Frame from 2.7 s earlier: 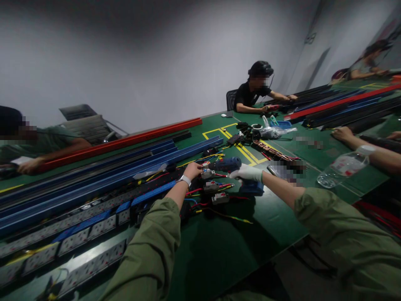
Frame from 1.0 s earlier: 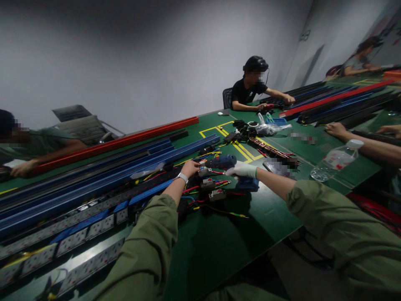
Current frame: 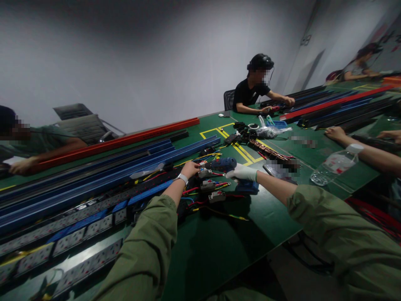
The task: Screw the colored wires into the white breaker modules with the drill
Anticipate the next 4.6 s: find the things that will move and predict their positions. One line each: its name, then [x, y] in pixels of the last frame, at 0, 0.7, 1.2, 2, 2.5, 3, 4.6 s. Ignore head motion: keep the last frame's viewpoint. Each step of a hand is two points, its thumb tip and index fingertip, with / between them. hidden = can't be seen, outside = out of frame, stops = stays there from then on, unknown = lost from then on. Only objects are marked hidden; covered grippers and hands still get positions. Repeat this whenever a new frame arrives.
blue cordless drill: [228, 166] [228, 166] [228, 167] [228, 166] [229, 166] [243, 157] [240, 147]
right hand: [227, 177]/[231, 175] [227, 177]/[230, 174] [227, 178]/[230, 175] [226, 178]/[227, 174] [227, 178]/[230, 174] [237, 166]/[239, 165] unknown

